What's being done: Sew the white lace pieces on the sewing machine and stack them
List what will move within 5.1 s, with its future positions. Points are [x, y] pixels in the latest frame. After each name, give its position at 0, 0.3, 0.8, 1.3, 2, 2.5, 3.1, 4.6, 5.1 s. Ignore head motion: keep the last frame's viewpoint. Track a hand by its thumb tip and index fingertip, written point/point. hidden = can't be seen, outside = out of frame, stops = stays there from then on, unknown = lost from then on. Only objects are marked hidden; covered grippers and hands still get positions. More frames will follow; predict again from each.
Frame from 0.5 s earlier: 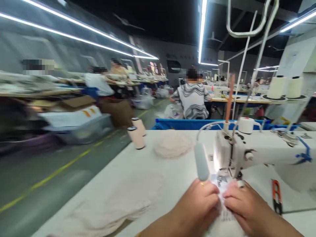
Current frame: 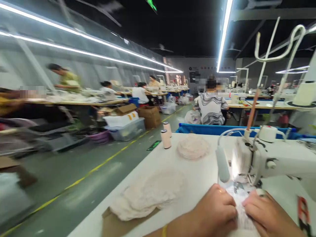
white lace piece: [242, 214] [245, 213] [242, 205] [242, 199] [235, 183] [230, 173] [226, 203] [227, 213] [230, 215]
left hand: [239, 225]/[233, 221] [237, 207]/[240, 213] [233, 199]/[240, 203] [233, 201]/[240, 208] [229, 197]/[239, 203] [229, 191]/[236, 189] [224, 182]/[228, 187] [237, 197]/[234, 207] [238, 199]/[239, 203]

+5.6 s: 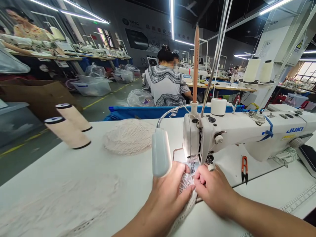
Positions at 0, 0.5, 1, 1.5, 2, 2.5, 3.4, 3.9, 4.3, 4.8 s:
white lace piece: [186, 192] [190, 200] [190, 190] [189, 189] [189, 177] [186, 177] [187, 172] [186, 169] [185, 164] [183, 159]
left hand: [188, 181]/[186, 182] [187, 186]/[191, 194] [185, 181]/[191, 186] [186, 178]/[194, 181] [181, 196]/[186, 197] [186, 182]/[182, 188] [182, 187]/[192, 191] [182, 190]/[193, 195] [183, 185]/[192, 188] [183, 176]/[189, 173]
right hand: [199, 182]/[198, 185] [200, 185]/[200, 192] [205, 182]/[201, 185] [204, 178]/[200, 183] [200, 180]/[198, 187] [198, 175]/[198, 183] [203, 181]/[200, 187] [206, 184]/[202, 191] [205, 179]/[200, 184] [198, 184]/[193, 185]

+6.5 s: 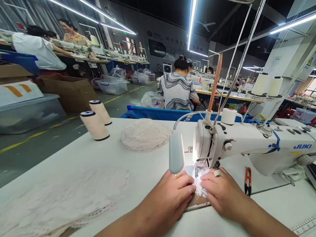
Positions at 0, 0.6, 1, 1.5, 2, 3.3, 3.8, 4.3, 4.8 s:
white lace piece: [199, 185] [199, 179] [195, 171] [190, 162] hidden hidden hidden hidden hidden
white lace piece: hidden hidden hidden hidden hidden [75, 214] [82, 209] [97, 204] outside
left hand: [189, 190]/[197, 195] [188, 188]/[195, 194] [188, 180]/[196, 182] [188, 164]/[188, 167] unknown
right hand: [207, 190]/[200, 192] [208, 191]/[199, 192] [207, 183]/[199, 179] [203, 181]/[197, 177] [206, 180]/[197, 177] [210, 184]/[198, 181] [207, 182]/[199, 177] [207, 181]/[198, 180] [207, 180]/[200, 182]

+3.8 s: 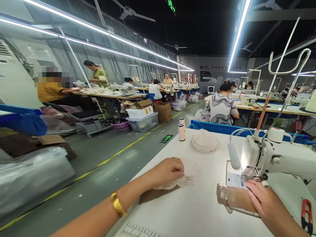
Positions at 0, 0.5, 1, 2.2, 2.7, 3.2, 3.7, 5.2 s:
white lace piece: [183, 174] [187, 174] [222, 212] [244, 215] [244, 217] [246, 218] [245, 213] [243, 189]
left hand: [183, 174]/[179, 180] [185, 174]/[186, 177] [220, 188]/[219, 192] [243, 193]/[239, 196] unknown
right hand: [251, 192]/[243, 184] [252, 190]/[242, 187] [252, 189]/[244, 189] [244, 194]/[245, 197] [246, 196]/[248, 199] [247, 190]/[245, 192] [249, 196]/[245, 198] [248, 200]/[250, 205]

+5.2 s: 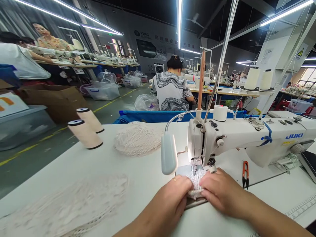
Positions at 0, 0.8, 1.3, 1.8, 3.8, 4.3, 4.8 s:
white lace piece: [196, 184] [194, 180] [197, 181] [196, 189] [188, 178] [192, 171] [200, 181]
left hand: [181, 190]/[186, 203] [191, 191]/[189, 193] [200, 196]/[197, 200] [189, 203]/[196, 216] unknown
right hand: [202, 192]/[204, 197] [205, 174]/[204, 180] [205, 176]/[205, 183] [197, 206]/[207, 209] [198, 183]/[202, 184] [205, 181]/[201, 180] [197, 212]/[201, 220]

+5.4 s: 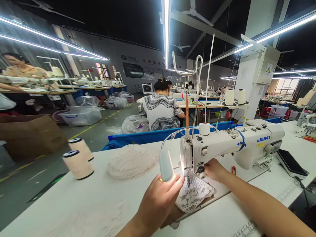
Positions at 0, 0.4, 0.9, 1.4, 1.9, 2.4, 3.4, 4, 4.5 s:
orange thread snips: [234, 171] [234, 171] [239, 181] [201, 196] [219, 181] [232, 169] stops
left hand: [173, 183]/[182, 184] [188, 205]/[200, 200] [186, 198]/[187, 210] [187, 198]/[187, 210] [183, 186]/[181, 193] [184, 184]/[180, 193] [184, 184]/[181, 191] [185, 184]/[182, 192] [185, 183]/[179, 191]
right hand: [199, 172]/[202, 177] [205, 216]/[207, 223] [243, 180]/[236, 183] [199, 205]/[202, 204] [218, 177]/[215, 175] [189, 182]/[193, 180] stops

